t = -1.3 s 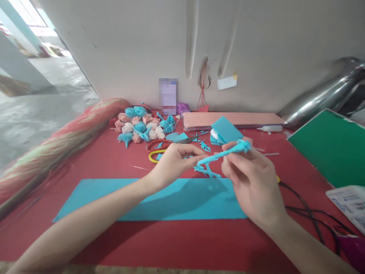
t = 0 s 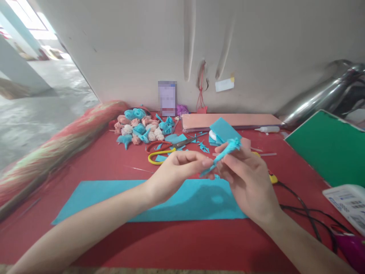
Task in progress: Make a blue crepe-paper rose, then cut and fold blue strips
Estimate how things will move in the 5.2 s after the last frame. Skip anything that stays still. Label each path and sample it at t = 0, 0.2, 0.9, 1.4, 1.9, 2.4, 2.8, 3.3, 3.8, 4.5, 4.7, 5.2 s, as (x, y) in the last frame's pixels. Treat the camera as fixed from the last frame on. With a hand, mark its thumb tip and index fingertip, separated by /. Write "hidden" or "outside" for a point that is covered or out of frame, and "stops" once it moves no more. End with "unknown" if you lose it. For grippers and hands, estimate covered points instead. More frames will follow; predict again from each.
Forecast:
blue crepe-paper rose: (226, 151) (226, 147) (222, 148) (222, 147) (224, 148) (226, 149) (225, 149) (228, 160) (220, 169) (217, 169) (215, 171) (208, 172)
left hand: (215, 161)/(215, 174) (215, 164)/(214, 174) (216, 171)/(217, 177) (217, 168)/(216, 174) (219, 172)/(215, 178) (222, 173)/(214, 177) (218, 171)/(213, 174) (200, 155)/(210, 150) (210, 162)/(215, 169) (210, 168)/(208, 178) (208, 168)/(205, 179) (211, 174)/(213, 170)
right hand: (220, 154)/(219, 151) (216, 155)/(215, 155) (220, 153)/(215, 151) (216, 155)/(214, 157) (219, 156)/(213, 155) (218, 162)/(211, 160) (214, 163)/(213, 161) (213, 162)/(202, 161) (211, 166)/(203, 175) (208, 168)/(200, 175) (209, 166)/(199, 168) (214, 163)/(199, 165)

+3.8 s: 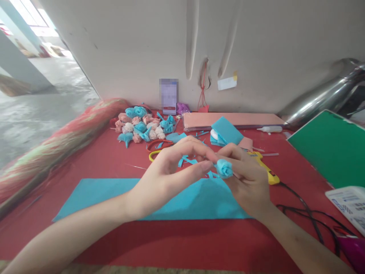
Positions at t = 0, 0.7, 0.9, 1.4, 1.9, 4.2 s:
blue crepe-paper rose: (224, 168) (220, 169) (218, 170) (211, 171) (210, 172) (191, 156)
left hand: (214, 161)/(219, 168) (214, 167)/(212, 178) (212, 168)/(208, 179) (215, 174)/(217, 169) (214, 177)/(217, 171) unknown
right hand: (214, 165)/(206, 175) (211, 167)/(203, 175) (212, 166)/(202, 167) (218, 162)/(202, 164) (217, 164)/(202, 163) (187, 155)/(188, 156)

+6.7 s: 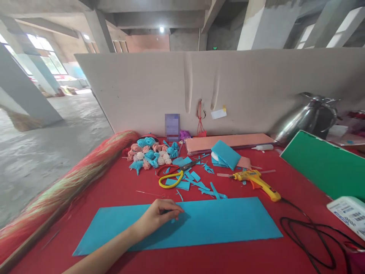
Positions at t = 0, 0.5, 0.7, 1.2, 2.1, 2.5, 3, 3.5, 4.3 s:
long blue crepe-paper sheet: (185, 224) (185, 224) (185, 224) (185, 224) (185, 224) (185, 224) (185, 224) (185, 224) (195, 229)
left hand: (183, 212)/(185, 215) (181, 216)/(181, 216) (179, 213)/(179, 213) (175, 204)/(179, 210) (179, 210)/(182, 212) (179, 214)/(181, 215) (180, 203)/(173, 214) (177, 185)/(170, 192) (155, 239)/(164, 232)

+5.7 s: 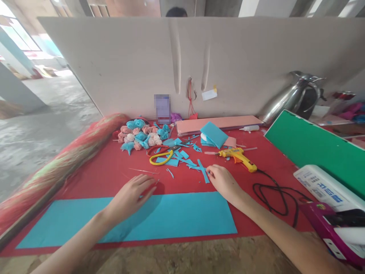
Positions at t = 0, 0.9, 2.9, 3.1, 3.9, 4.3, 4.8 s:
scissors with red and yellow handles: (166, 154) (166, 153) (166, 152) (166, 152) (167, 155) (190, 156) (225, 164)
blue crepe-paper scraps: (186, 160) (185, 154) (189, 152) stops
left hand: (155, 189)/(160, 184) (176, 174)/(184, 169) (160, 156)/(163, 152) unknown
right hand: (204, 174)/(204, 171) (204, 168)/(196, 164) (209, 160)/(211, 155) (200, 168)/(201, 162) (196, 166)/(195, 165) (194, 167)/(192, 164) (222, 166)/(223, 165)

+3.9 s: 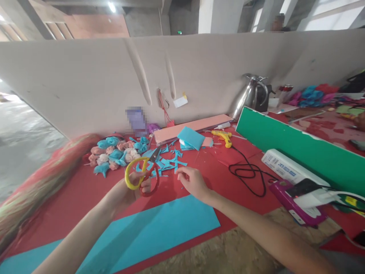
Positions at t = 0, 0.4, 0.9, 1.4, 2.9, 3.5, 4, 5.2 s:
long blue crepe-paper sheet: (123, 241) (123, 241) (123, 241) (123, 241) (101, 225) (114, 223) (115, 219) (114, 217)
scissors with red and yellow handles: (146, 169) (172, 165) (203, 163) (207, 164) (229, 180) (225, 191) (223, 194) (223, 196)
left hand: (150, 173)/(147, 178) (175, 182)/(172, 182) (169, 225)/(179, 207) (164, 220)/(173, 204) (187, 190)/(190, 183) (191, 181)/(189, 184) (187, 188)/(198, 185) (186, 197)/(196, 189)
right hand: (175, 175)/(174, 174) (168, 177)/(168, 174) (194, 170)/(195, 169) (197, 168)/(205, 169) (244, 179)/(226, 170) (241, 191)/(218, 181) (239, 193)/(216, 184) (236, 191)/(224, 193)

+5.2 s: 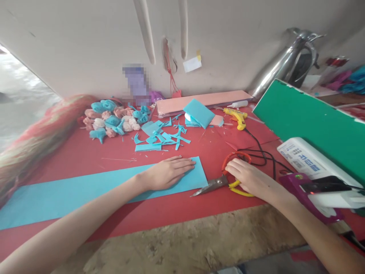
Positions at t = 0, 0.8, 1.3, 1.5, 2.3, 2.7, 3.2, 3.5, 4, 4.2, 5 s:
scissors with red and yellow handles: (225, 180) (221, 181) (226, 186) (225, 187) (216, 185) (219, 186) (212, 188) (209, 189) (212, 191) (214, 191) (201, 193)
right hand: (239, 176)/(225, 176) (235, 177)/(220, 172) (239, 181)/(229, 181) (241, 183)/(230, 180) (230, 178)/(214, 174) (232, 179)/(221, 180) (224, 182)/(214, 178) (221, 180)/(209, 180) (225, 182)/(217, 186) (225, 186)/(217, 182) (212, 184)/(207, 189)

